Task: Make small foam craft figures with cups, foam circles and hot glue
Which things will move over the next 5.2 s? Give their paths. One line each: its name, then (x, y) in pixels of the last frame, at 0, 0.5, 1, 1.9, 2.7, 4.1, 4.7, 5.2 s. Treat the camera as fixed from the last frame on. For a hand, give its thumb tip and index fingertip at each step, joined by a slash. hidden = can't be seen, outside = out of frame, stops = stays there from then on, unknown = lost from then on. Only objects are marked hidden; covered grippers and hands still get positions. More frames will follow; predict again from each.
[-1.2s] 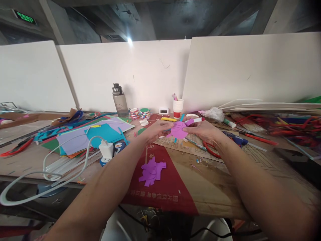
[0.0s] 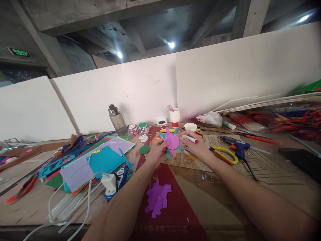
white marker with red end: (190, 139) (187, 142) (188, 144) stops

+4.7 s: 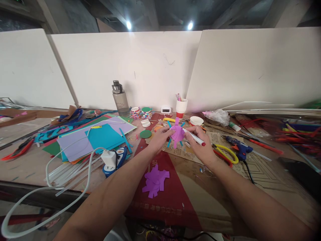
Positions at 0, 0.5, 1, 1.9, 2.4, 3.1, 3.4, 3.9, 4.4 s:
white marker with red end: (195, 137) (194, 137) (194, 138) (191, 141) (190, 143) (189, 144) (189, 144) (191, 143) (196, 138)
left hand: (176, 130)/(173, 135) (176, 131)/(173, 135) (176, 131)/(174, 135) (177, 130)/(174, 134) (176, 130)/(173, 134) (174, 128)/(171, 134) (174, 128)/(169, 134) (171, 126)/(167, 131) (175, 129)/(170, 132)
right hand: (186, 133)/(186, 133) (185, 134)/(185, 134) (185, 134)/(186, 134) (183, 137)/(182, 138) (181, 139)/(181, 139) (181, 140)/(180, 140) (181, 140)/(180, 141) (183, 140)/(183, 141) (187, 134)/(186, 133)

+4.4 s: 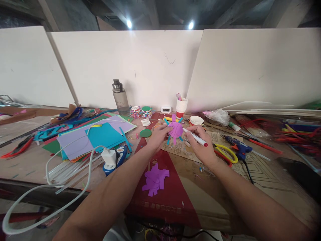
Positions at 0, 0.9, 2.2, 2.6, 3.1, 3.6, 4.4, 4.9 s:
white marker with red end: (196, 137) (196, 137) (195, 137) (193, 140) (194, 139) (191, 141) stops
right hand: (187, 133)/(186, 132) (187, 132)/(187, 131) (186, 133)/(187, 133) (184, 135)/(184, 136) (185, 134)/(185, 135) (183, 137)/(182, 139) stops

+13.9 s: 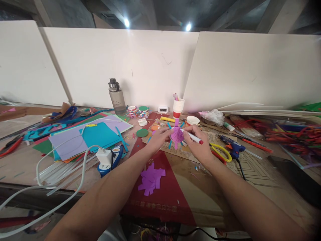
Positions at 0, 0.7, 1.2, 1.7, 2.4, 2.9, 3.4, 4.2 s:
purple foam turtle cup figure: (177, 135) (177, 136) (171, 128) (175, 131) (172, 129) (170, 127) (176, 134) (178, 130)
white marker with red end: (192, 137) (191, 138) (198, 134) (189, 133) (192, 132) (188, 134) (191, 132) (196, 132)
left hand: (176, 130)/(174, 135) (177, 130)/(175, 136) (168, 124)/(169, 129) (172, 126)/(174, 128) (173, 130)/(169, 129) (170, 128)/(166, 125) (179, 134)/(175, 132) (174, 127)/(171, 129)
right hand: (184, 132)/(183, 134) (182, 133)/(182, 136) (189, 128)/(186, 126) (179, 132)/(179, 127) (182, 128)/(182, 130) (178, 136)/(179, 133) (180, 131)/(183, 129) (184, 128)/(185, 128)

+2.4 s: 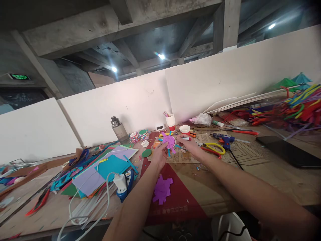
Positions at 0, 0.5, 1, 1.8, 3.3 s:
left hand: (169, 142)/(167, 142) (166, 141)/(164, 140) (174, 144)/(172, 143) (168, 140)/(168, 142) (174, 148)/(164, 138)
right hand: (175, 139)/(177, 140) (175, 146)/(176, 143) (174, 141)/(177, 139) (176, 138)/(178, 137) (173, 144)/(176, 142)

